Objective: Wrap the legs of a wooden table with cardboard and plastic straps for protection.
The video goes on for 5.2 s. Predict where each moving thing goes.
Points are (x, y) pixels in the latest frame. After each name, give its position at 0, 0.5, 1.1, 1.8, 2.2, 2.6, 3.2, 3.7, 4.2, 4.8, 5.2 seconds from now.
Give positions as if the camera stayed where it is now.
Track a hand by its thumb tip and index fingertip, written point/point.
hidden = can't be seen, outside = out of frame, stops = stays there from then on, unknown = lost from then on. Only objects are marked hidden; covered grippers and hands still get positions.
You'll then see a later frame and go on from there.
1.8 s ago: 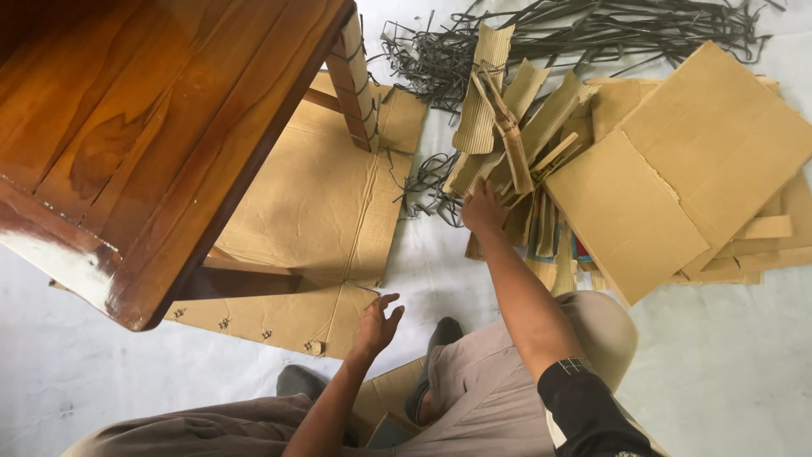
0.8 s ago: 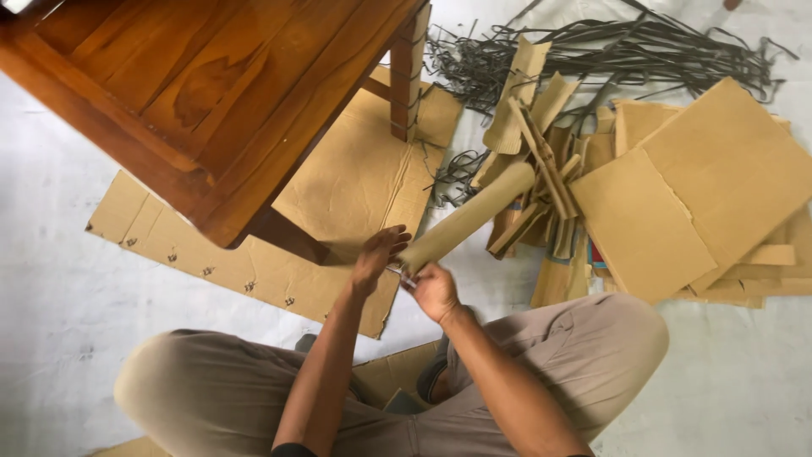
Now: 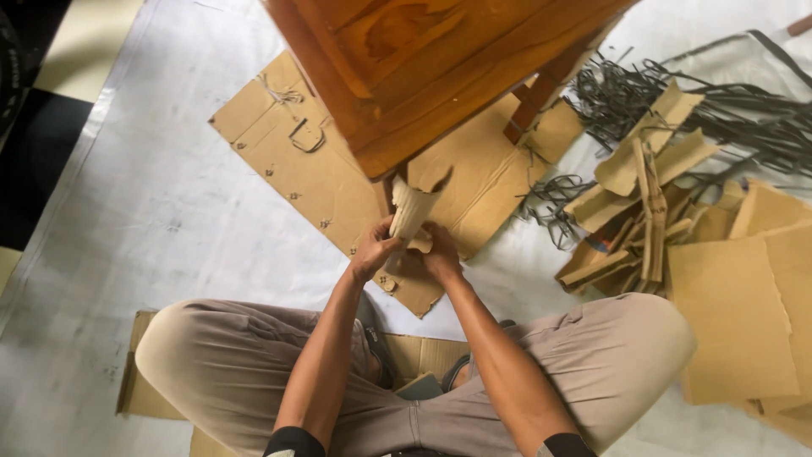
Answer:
curved corrugated cardboard sleeve: (412, 212) (383, 206) (386, 201) stops
dark plastic strap: hidden hidden hidden hidden hidden (549, 191) (503, 216) (473, 222) (427, 231) (439, 208) hidden
left hand: (401, 248)/(409, 228) (381, 229)/(372, 202) (393, 218)/(368, 187) (416, 240)/(401, 236) (482, 264)/(470, 243) (483, 275)/(477, 258) (495, 226)/(493, 230) (458, 201)/(463, 199) (412, 225)/(417, 230) (416, 187)/(358, 137) (415, 189)/(380, 145)
right hand: (405, 251)/(419, 224) (394, 229)/(406, 205) (397, 233)/(402, 212) (428, 230)/(440, 220) (518, 227)/(529, 220) (547, 221)/(548, 216) (504, 224)/(503, 220) (487, 233)/(485, 232) (437, 230)/(443, 237) (419, 147)/(426, 159) (421, 158)/(419, 171)

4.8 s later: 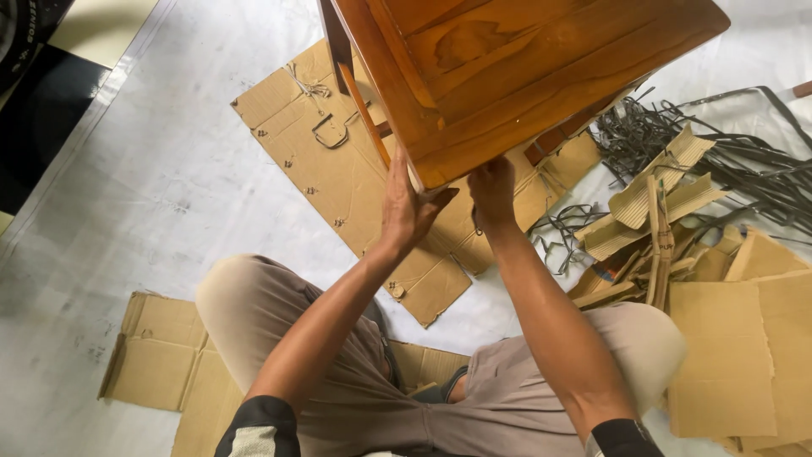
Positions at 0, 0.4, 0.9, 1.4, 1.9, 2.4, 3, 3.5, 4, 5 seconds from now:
dark plastic strap: (476, 216) hidden hidden hidden (394, 164) (397, 179) (411, 189) (417, 200) stops
left hand: (457, 193)/(407, 136) (458, 195)/(425, 147) (452, 197)/(418, 135) (398, 195)/(408, 141) (395, 157)/(392, 150) (380, 172)/(386, 172) (414, 199)/(413, 204) (416, 214)/(417, 215) (411, 220)/(411, 223) (415, 226)/(419, 216)
right hand: (463, 154)/(468, 166) (460, 165)/(457, 178) (426, 199)/(424, 173) (413, 195)/(422, 186) (407, 192)/(420, 182) (397, 191)/(418, 176) (432, 184)/(453, 181) (423, 208)/(422, 214) (414, 207)/(413, 214) (409, 206)/(414, 211)

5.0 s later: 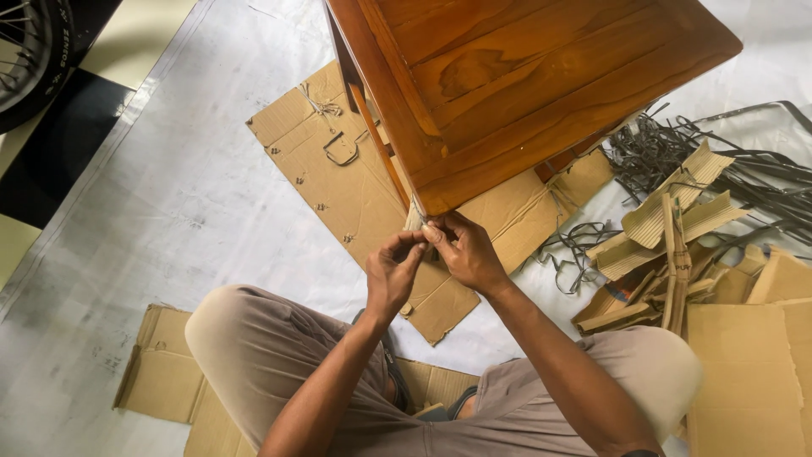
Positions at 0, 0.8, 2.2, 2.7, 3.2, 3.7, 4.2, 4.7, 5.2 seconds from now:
left hand: (425, 248)/(430, 238) (424, 237)/(423, 235) (417, 220)/(419, 220) (417, 228)/(417, 224) (420, 239)/(417, 232) (412, 223)/(410, 226) (413, 211)/(412, 210) (410, 214)/(412, 213) (405, 211)/(409, 212)
right hand: (420, 229)/(425, 233) (438, 243)/(426, 231) (425, 233)/(427, 234) (428, 235)/(420, 223) (431, 240)/(427, 234) (447, 229)/(455, 231) (452, 234)/(448, 227) (449, 238)/(439, 233) (458, 233)/(447, 230)

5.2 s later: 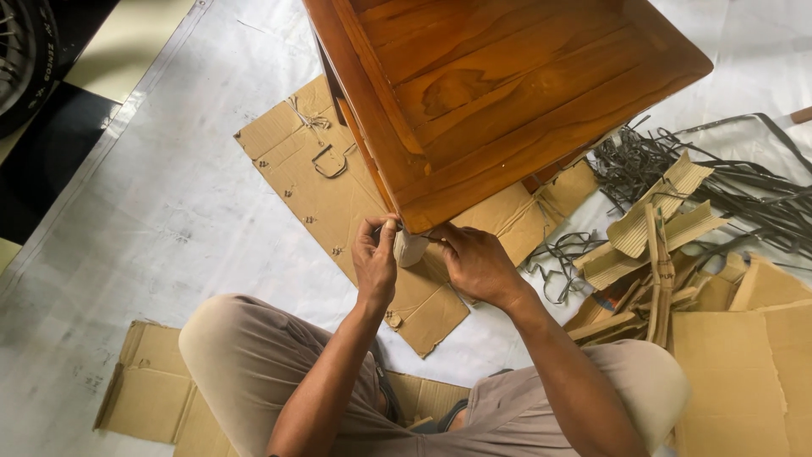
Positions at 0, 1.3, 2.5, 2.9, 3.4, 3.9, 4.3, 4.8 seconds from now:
left hand: (394, 222)/(398, 224) (409, 227)/(411, 222) (404, 228)/(408, 228) (404, 228)/(400, 220) (405, 239)/(405, 227) (405, 234)/(405, 227) (407, 227)/(405, 223) (410, 225)/(408, 223)
right hand: (446, 244)/(436, 242) (417, 245)/(415, 246) (420, 234)/(411, 229) (413, 231)/(406, 223) (413, 232)/(411, 229) (411, 233)/(411, 228) (423, 232)/(430, 234) (424, 242)/(432, 246)

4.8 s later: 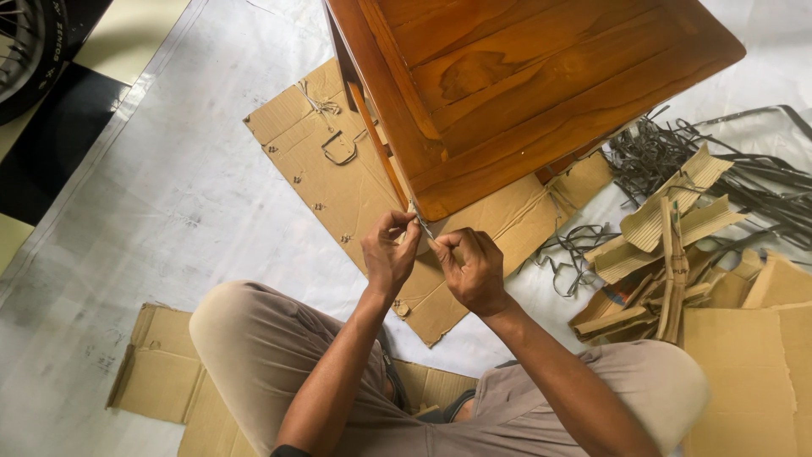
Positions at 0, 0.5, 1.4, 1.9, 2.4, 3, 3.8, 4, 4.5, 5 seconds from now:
dark plastic strap: hidden hidden (575, 273) (576, 273) (517, 275) (460, 254) (444, 218) (446, 219) (402, 202) (402, 220)
left hand: (418, 222)/(416, 220) (421, 227)/(410, 222) (496, 276)/(486, 277) (508, 299)/(503, 294) (494, 280)/(508, 263) (441, 254)/(440, 256) (402, 184)/(404, 157) (404, 182)/(414, 174) (394, 205)/(394, 204) (405, 238)/(403, 241)
right hand: (433, 240)/(440, 244) (427, 247)/(430, 249) (528, 286)/(535, 280) (554, 301)/(555, 296) (519, 279)/(513, 279) (474, 257)/(478, 260) (444, 196)/(451, 210) (442, 197)/(452, 211) (450, 201)/(449, 210) (446, 253)/(440, 252)

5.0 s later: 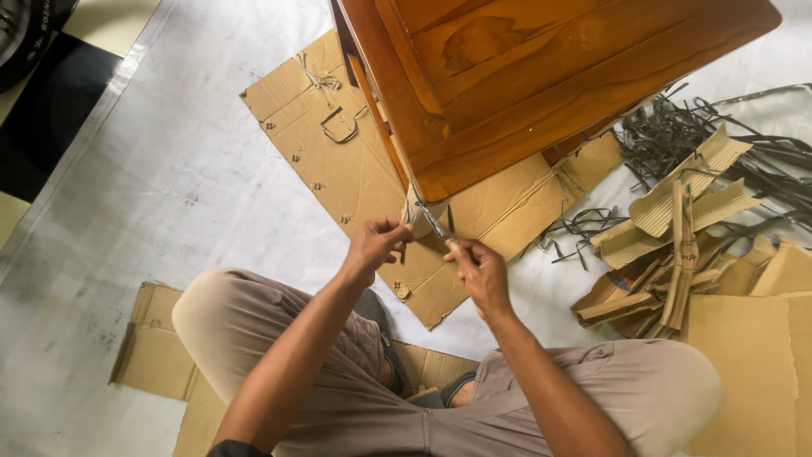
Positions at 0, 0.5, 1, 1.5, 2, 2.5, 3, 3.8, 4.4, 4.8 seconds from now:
dark plastic strap: (410, 211) (423, 247) (428, 249) (422, 233) (418, 225) (416, 221) (413, 218) (415, 214) (415, 226) (418, 215)
left hand: (411, 229)/(409, 232) (431, 235)/(427, 236) (435, 241)/(429, 242) (432, 246)/(430, 245) (416, 234)/(418, 228) (416, 230)/(415, 233) (393, 203)/(413, 216) (419, 231)/(419, 222) (414, 232)/(412, 231) (410, 219)/(406, 220)
right hand: (455, 245)/(448, 244) (422, 261)/(421, 267) (447, 257)/(446, 254) (418, 230)/(425, 223) (423, 235)/(419, 226) (428, 237)/(418, 227) (420, 229)/(420, 227) (424, 229)/(421, 224) (425, 234)/(423, 227) (437, 227)/(446, 226)

